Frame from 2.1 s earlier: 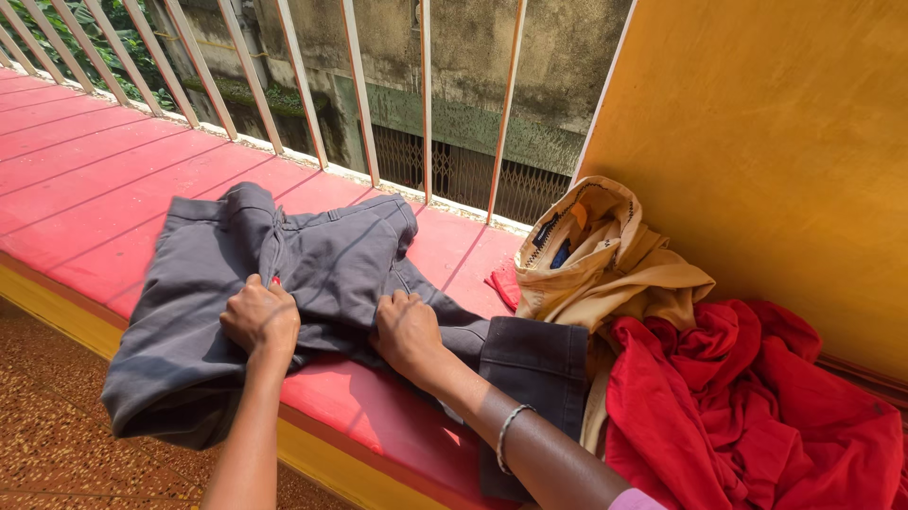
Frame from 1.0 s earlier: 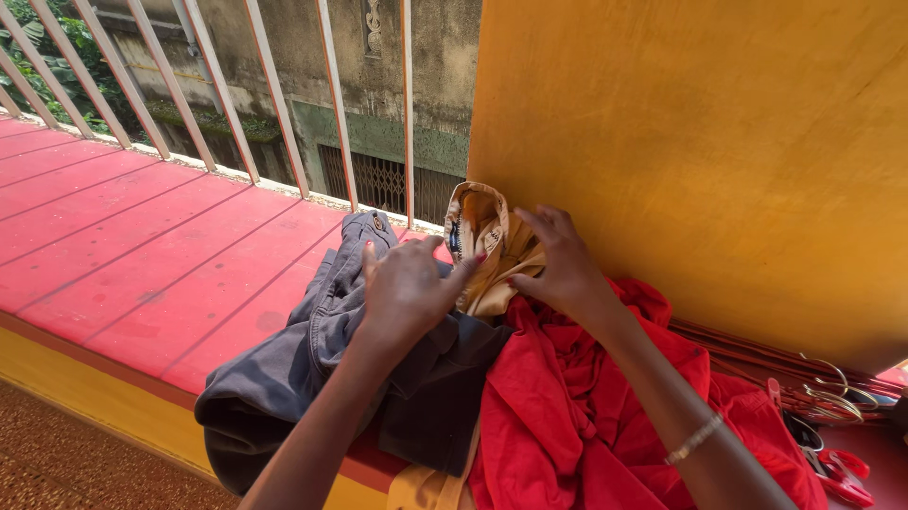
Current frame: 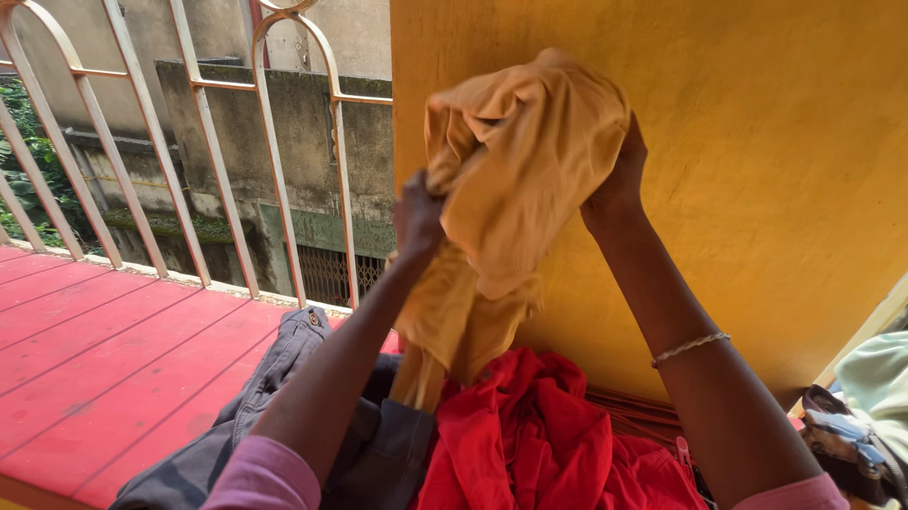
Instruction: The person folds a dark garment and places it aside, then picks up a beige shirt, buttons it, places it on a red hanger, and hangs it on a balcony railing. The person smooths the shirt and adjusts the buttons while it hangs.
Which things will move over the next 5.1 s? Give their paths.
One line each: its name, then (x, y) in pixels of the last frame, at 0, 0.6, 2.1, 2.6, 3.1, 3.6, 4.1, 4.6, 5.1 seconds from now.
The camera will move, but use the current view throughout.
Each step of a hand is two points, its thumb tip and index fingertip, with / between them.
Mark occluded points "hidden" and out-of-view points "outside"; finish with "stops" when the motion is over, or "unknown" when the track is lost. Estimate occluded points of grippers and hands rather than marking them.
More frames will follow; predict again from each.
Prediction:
dark grey trousers: (277, 418) (277, 418) (275, 374) (350, 182) (704, 105) outside outside outside (887, 363)
red garment: (532, 439) (532, 439) (535, 328) (541, 198) (803, 62) outside outside outside outside
beige button shirt: (504, 198) (430, 320) (410, 344) stops
left hand: (460, 183)/(442, 170) (392, 329)/(398, 276) (288, 249)/(276, 249) (367, 45)/(348, 46) outside outside outside outside outside
right hand: (597, 109)/(590, 90) (469, 354)/(453, 329) (547, 220)/(561, 205) (570, 61)/(589, 60) outside outside outside outside outside

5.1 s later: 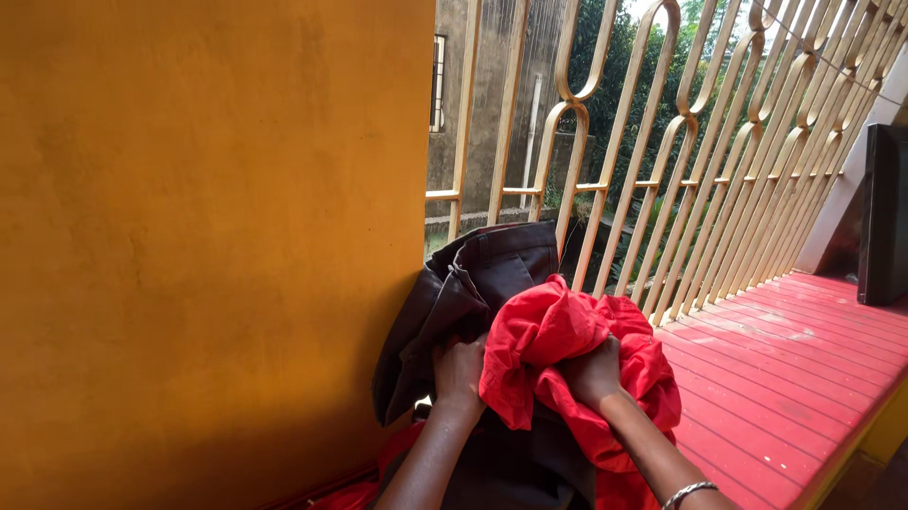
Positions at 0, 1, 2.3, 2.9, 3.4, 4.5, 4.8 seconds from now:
dark grey trousers: (461, 347) outside outside outside (471, 408) (501, 351) (473, 375)
red garment: (575, 368) (569, 414) (569, 414) (569, 414) (604, 404) (621, 383) (422, 464)
left hand: (509, 357)/(495, 339) (433, 472)/(401, 458) (387, 503)/(374, 423) (356, 415)/(345, 396) (473, 343)/(455, 285) (499, 353)/(475, 312) (465, 408)/(450, 357)
right hand: (552, 353)/(567, 350) outside/(417, 491) (406, 419)/(401, 401) (386, 462)/(380, 384) (486, 306)/(504, 277) (547, 324)/(558, 289) (489, 377)/(511, 330)

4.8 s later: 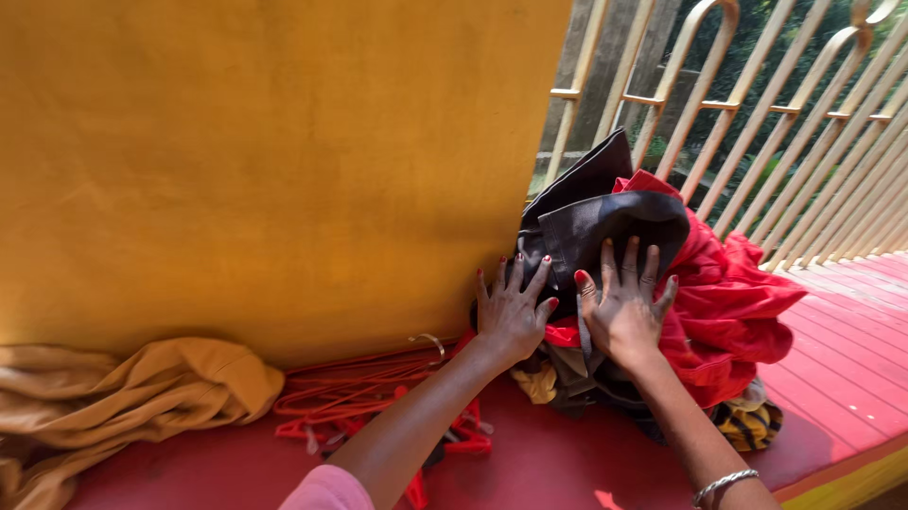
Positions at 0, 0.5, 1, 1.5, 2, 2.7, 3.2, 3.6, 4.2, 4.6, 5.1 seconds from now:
dark grey trousers: (589, 248) (288, 311) stops
beige button shirt: (135, 397) (135, 397) (135, 397) (6, 479) (110, 378) outside (175, 502) (115, 484) outside (77, 507) (51, 506)
left hand: (554, 300)/(545, 255) (362, 365)/(353, 306) (132, 403)/(104, 349) (18, 425)/outside outside (213, 441)/(220, 397) (160, 389)/(160, 382) (8, 398)/(8, 402) (169, 398)/(157, 378) (203, 420)/(209, 387) (158, 385)/(201, 360)
right hand: (581, 277)/(608, 238) (373, 342)/(382, 295) (153, 399)/(151, 342) (119, 390)/(104, 364) (257, 215)/(246, 200) (321, 487)/(281, 457) (325, 447)/(327, 440) (257, 421)/(290, 377) (228, 474)/(199, 445) (215, 489)/(185, 483) (170, 486)/(235, 405)

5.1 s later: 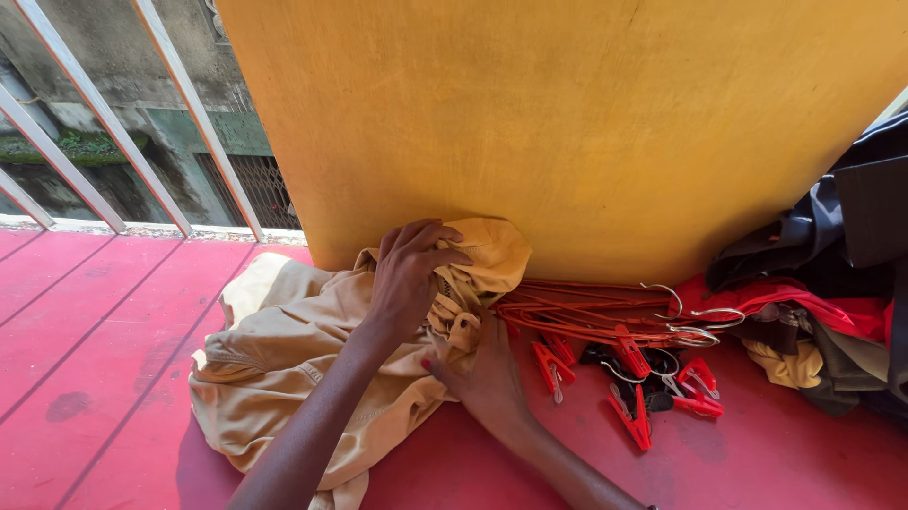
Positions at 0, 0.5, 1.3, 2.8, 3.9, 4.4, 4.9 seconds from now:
beige button shirt: (355, 347) (413, 268) (458, 323) (421, 338) (425, 325) stops
left hand: (425, 270)/(462, 257) (363, 183)/(409, 159) (501, 264)/(495, 240) (511, 307)/(514, 293) (506, 301)/(508, 290) (492, 302)/(496, 304) (466, 285)/(465, 293)
right hand: (427, 356)/(475, 302) (568, 188)/(543, 164) (579, 204)/(564, 200) (537, 299)/(561, 281) (531, 300)/(559, 283) (521, 307)/(550, 286) (564, 293)/(581, 276)

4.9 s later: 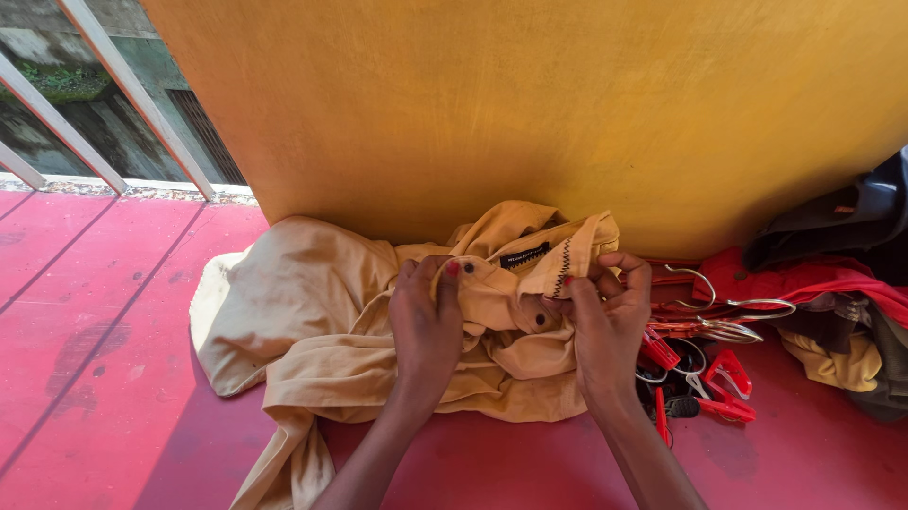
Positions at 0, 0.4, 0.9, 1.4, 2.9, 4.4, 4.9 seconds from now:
left hand: (456, 266)/(455, 273) (521, 314)/(525, 291) (499, 319)/(506, 308) (510, 320)/(517, 318) (500, 301)/(488, 304) (487, 305)/(483, 292) (480, 299)/(479, 292)
right hand: (576, 278)/(598, 257) (575, 272)/(608, 249) (533, 296)/(569, 262) (535, 305)/(568, 270) (510, 301)/(549, 267) (514, 304)/(550, 263) (514, 298)/(540, 259)

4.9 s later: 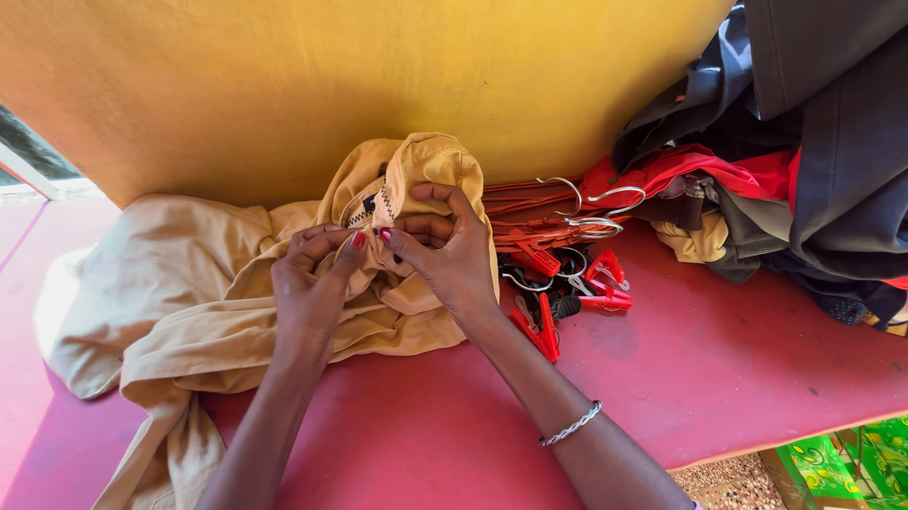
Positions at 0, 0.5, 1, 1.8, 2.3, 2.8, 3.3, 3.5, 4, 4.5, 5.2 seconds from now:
beige button shirt: (284, 283) (276, 280) (277, 279) (290, 284) (287, 285) (279, 282) (277, 278) (268, 277) (266, 278) (267, 283) (276, 277)
left hand: (363, 245)/(363, 238) (368, 247)/(364, 233) (361, 249)/(361, 241) (305, 212)/(301, 195) (355, 192)/(367, 165) (337, 194)/(340, 192) (352, 212)/(360, 203) (357, 222)/(365, 210) (362, 222)/(362, 210) (349, 223)/(362, 207) (380, 229)/(367, 215)
right hand: (389, 234)/(414, 193) (390, 242)/(417, 192) (385, 248)/(410, 187) (426, 195)/(452, 160) (390, 153)/(406, 129) (354, 201)/(374, 173) (376, 213)/(392, 165) (381, 215)/(392, 165) (381, 212)/(388, 172) (390, 211)/(424, 162) (392, 209)/(424, 168)

